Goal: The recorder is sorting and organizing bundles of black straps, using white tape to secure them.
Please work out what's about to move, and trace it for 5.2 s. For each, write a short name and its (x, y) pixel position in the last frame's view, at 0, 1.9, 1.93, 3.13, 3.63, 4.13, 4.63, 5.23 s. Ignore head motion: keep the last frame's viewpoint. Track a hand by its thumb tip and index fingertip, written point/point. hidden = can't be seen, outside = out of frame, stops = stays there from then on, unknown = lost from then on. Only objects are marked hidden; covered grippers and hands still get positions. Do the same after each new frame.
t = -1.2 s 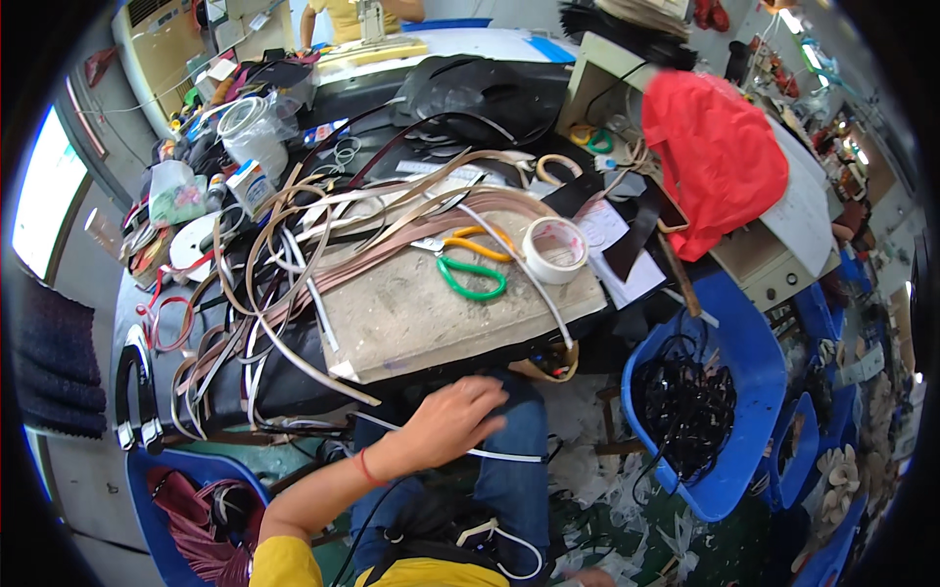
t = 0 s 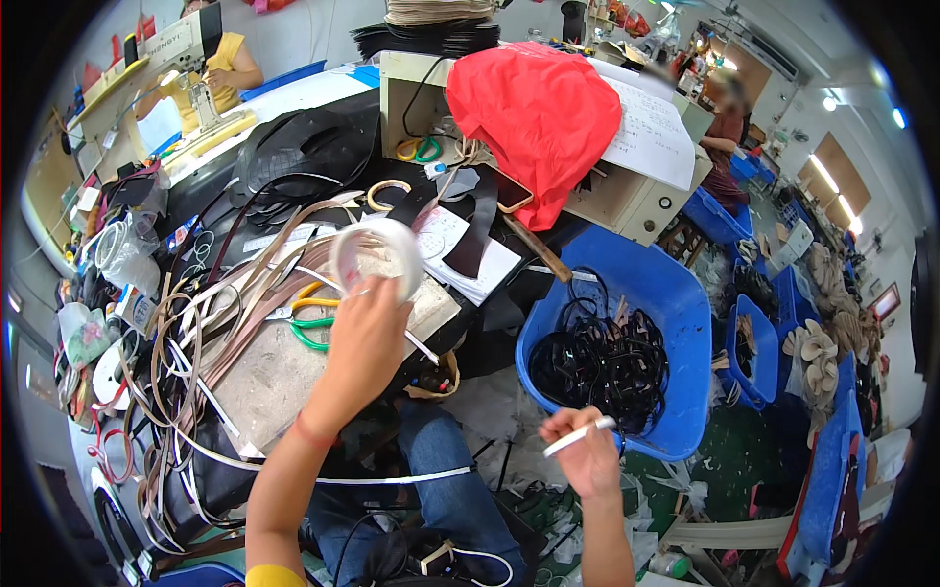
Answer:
wide white tape roll: (376, 260) (375, 301) (375, 301) (375, 301) (375, 301) (375, 301) hidden hidden
thin white tape roll: (582, 434) (499, 471) (498, 471) (502, 453) (501, 448) stops
black strap lined with white tape: (397, 478) (429, 479) (430, 478) (417, 474) (383, 485) (393, 487) (427, 482) (391, 507)
left hand: (395, 312)/(399, 284) (431, 492)/(429, 486) (432, 492)/(431, 486) (381, 481)/(377, 486) (287, 503)/(285, 500) (330, 499)/(332, 482) (404, 492)/(400, 496) (300, 523)/(298, 515)
right hand: (592, 435)/(570, 421) (458, 477)/(448, 458) (456, 478)/(445, 457) (466, 457)/(455, 465) (471, 455)/(457, 464) stops

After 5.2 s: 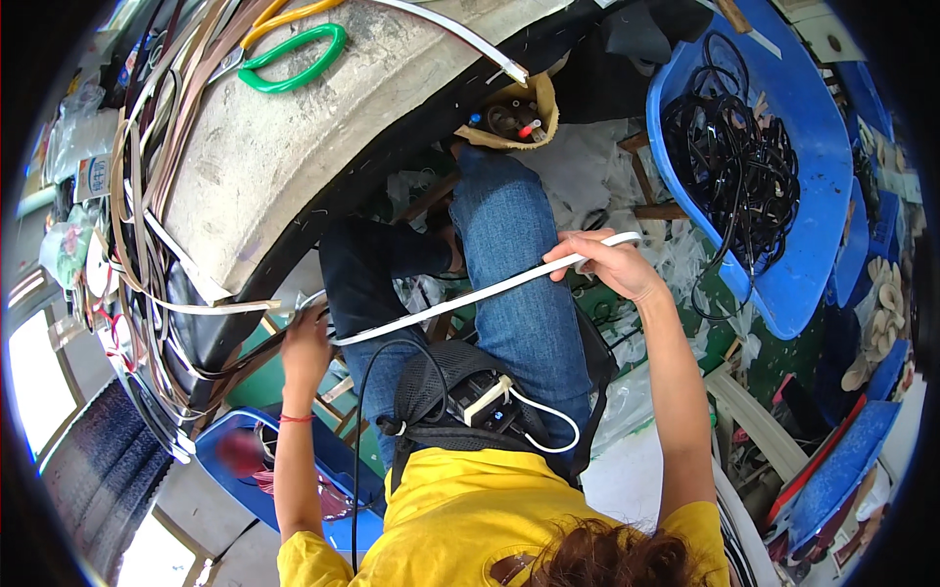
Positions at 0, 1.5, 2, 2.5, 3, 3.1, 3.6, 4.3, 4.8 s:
black strap lined with white tape: (441, 308) (479, 290) (462, 299) (481, 287) (470, 293) (515, 277) (446, 291) (497, 281) (427, 305)
left hand: (326, 325)/(324, 315) (419, 309)/(407, 318) (355, 311)/(357, 295) (423, 304)/(410, 308) (397, 294)/(392, 282) (488, 285)/(476, 284) (321, 329)/(318, 334) (468, 294)/(457, 299) (290, 357)/(288, 353)

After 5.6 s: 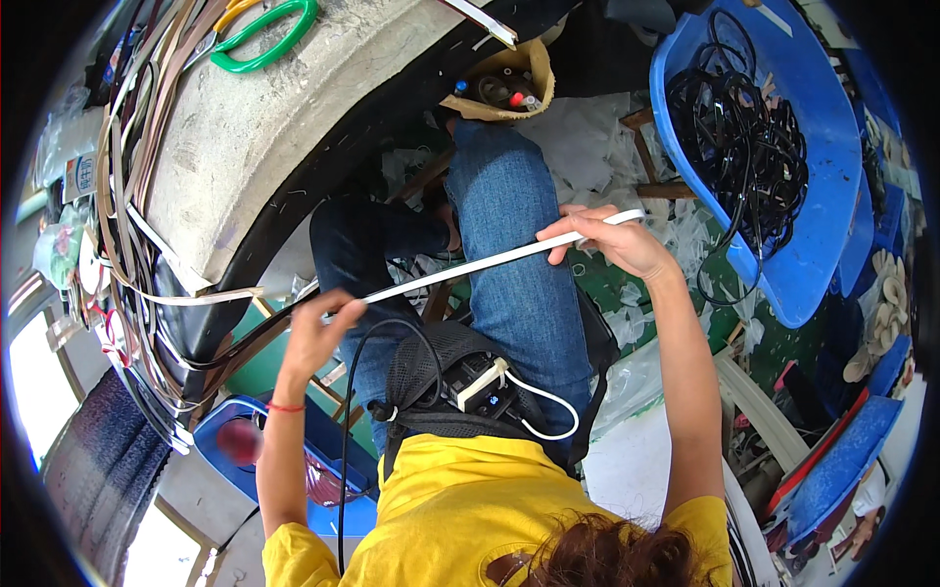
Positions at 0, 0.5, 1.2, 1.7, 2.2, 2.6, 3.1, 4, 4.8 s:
thin white tape roll: (620, 217) (618, 215) (617, 219) (617, 217) (616, 217) (612, 214) (614, 215) (628, 335) (609, 250)
black strap lined with white tape: (452, 273) (461, 272) (445, 275) (452, 272) (469, 269) (421, 285) (504, 260) (529, 283) (512, 249)
left hand: (357, 308)/(353, 310) (407, 270)/(402, 260) (349, 315)/(344, 319) (386, 287)/(380, 271) (404, 293)/(393, 307) (270, 348)/(268, 348) (496, 252)/(481, 269) (564, 225)/(578, 259) (486, 257)/(486, 273)
right hand: (571, 223)/(542, 239) (568, 216)/(541, 237) (568, 226)/(541, 244) (567, 223)/(541, 240) (571, 224)/(541, 238) (560, 227)/(535, 241) (567, 219)/(541, 240) (564, 305)/(560, 292) (546, 238)/(550, 231)

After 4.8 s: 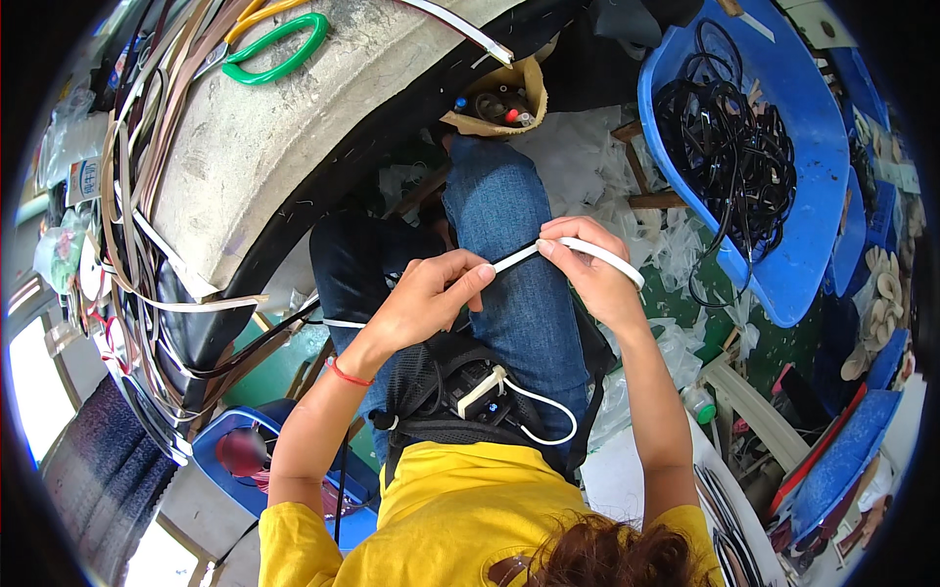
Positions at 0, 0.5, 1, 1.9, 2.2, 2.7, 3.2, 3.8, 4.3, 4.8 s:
thin white tape roll: (604, 258) (591, 310) (602, 256) (616, 240) (612, 237) (612, 238) (612, 237) (609, 255) (617, 293) (696, 384)
black strap lined with white tape: (511, 258) (513, 274) (502, 273) (446, 285) (427, 288) (517, 267) (433, 288) (416, 301) (382, 293) (396, 390)
left hand: (486, 266)/(486, 282) (512, 282)/(509, 283) (471, 288)/(468, 297) (341, 315)/(338, 323) (294, 330)/(291, 318) (493, 274)/(470, 287) (311, 328)/(303, 343) (263, 355)/(264, 369) (291, 362)/(293, 361) (294, 401)/(288, 390)
right hand: (543, 247)/(547, 240) (532, 284)/(538, 264) (548, 256)/(548, 248) (573, 235)/(548, 254) (566, 234)/(542, 252) (566, 236)/(542, 255) (569, 239)/(542, 252) (556, 253)/(562, 250) (577, 269)/(593, 256) (609, 376)/(632, 346)

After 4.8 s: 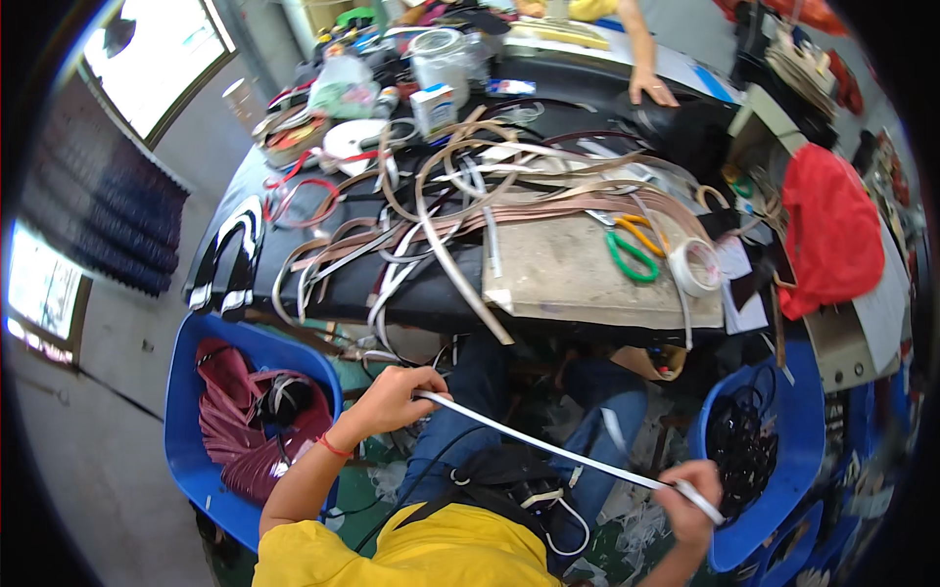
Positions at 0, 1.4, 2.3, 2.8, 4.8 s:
thin white tape roll: (699, 502) (721, 523) (783, 486) hidden hidden
black strap lined with white tape: (543, 446) (577, 563) stops
bunch of long black straps: (739, 448) (749, 467) (724, 406) (840, 404) (801, 303)
left hand: (438, 402)/(442, 392) (518, 449)/(538, 424) (316, 127)/(340, 135) (636, 247)/(652, 265) (362, 50)/(370, 66)
right hand: (659, 491)/(677, 478) (718, 496)/(728, 501) (775, 456)/(778, 456) unknown

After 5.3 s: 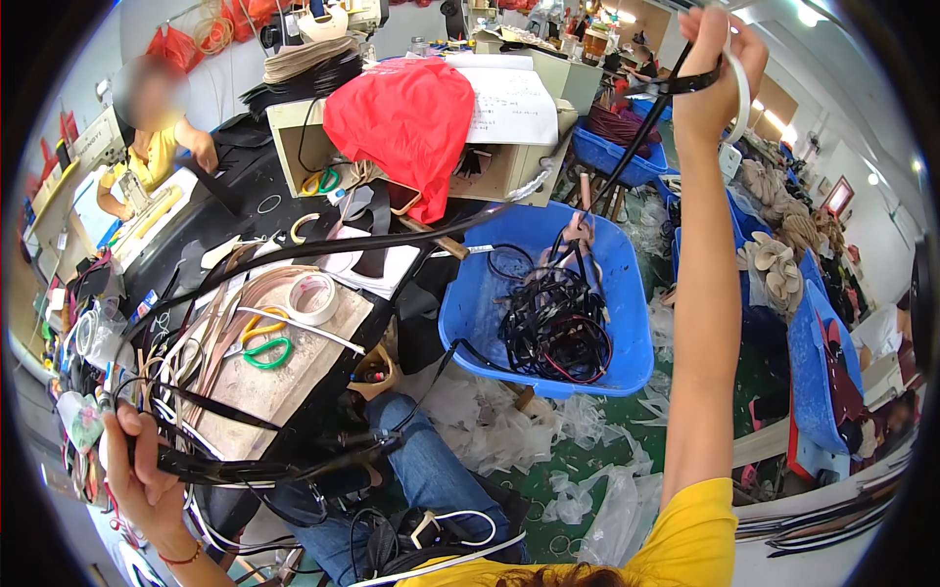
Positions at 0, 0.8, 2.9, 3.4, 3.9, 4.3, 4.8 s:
thin white tape roll: (733, 91) (587, 247) (542, 287) (592, 258) (655, 120) (539, 189) (637, 185)
bunch of long black straps: (301, 252) (174, 366) hidden (205, 426) (225, 352) (265, 339) (217, 360)
right hand: (671, 29)/(683, 42) (544, 243)/(555, 240) (505, 355)/(472, 302) (562, 247)/(563, 248) (541, 45)/outside (468, 171)/(474, 130) (623, 163)/(629, 155)

